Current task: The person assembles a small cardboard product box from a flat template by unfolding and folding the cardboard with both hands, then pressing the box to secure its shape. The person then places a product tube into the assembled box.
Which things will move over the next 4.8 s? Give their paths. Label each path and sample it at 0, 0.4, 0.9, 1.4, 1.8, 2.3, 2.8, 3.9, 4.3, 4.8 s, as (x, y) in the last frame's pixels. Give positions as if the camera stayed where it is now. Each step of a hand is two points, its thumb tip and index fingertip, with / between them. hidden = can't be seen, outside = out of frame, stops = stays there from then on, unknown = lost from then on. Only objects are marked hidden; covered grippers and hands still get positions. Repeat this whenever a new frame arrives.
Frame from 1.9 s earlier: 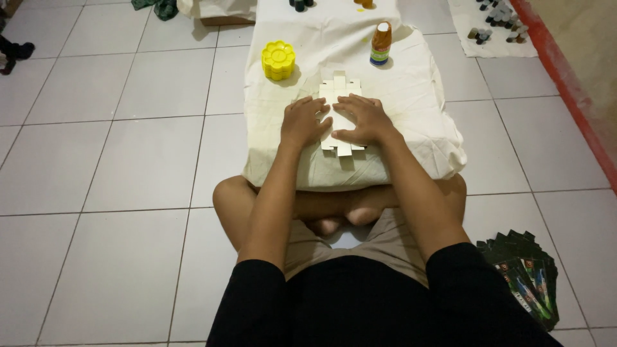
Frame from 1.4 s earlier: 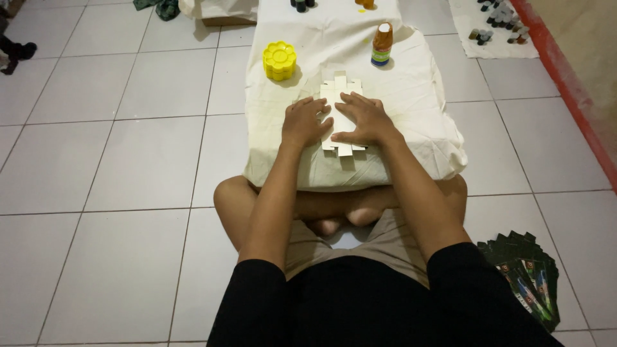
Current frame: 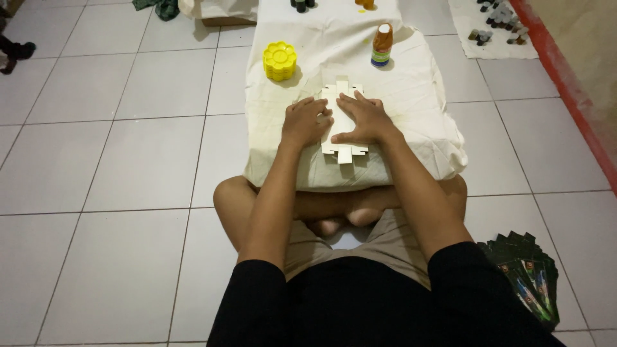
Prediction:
right hand: (328, 140)/(336, 102) (329, 139)/(335, 102) (328, 137)/(337, 100) (330, 134)/(336, 103) stops

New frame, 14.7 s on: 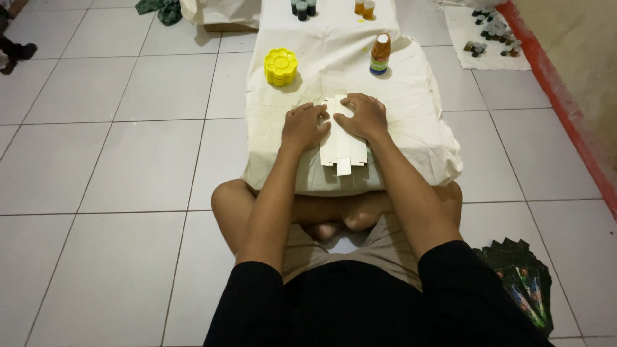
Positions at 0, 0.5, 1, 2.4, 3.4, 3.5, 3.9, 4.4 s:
flat cardboard box template: (343, 133) (343, 133) (343, 132) (336, 129) (335, 124) stops
right hand: (337, 116)/(343, 104) (335, 113)/(343, 104) (366, 109)/(357, 91) (353, 115)/(354, 105) (332, 139)/(339, 117) (334, 138)/(340, 117) (335, 133)/(341, 114) (335, 128)/(340, 111)

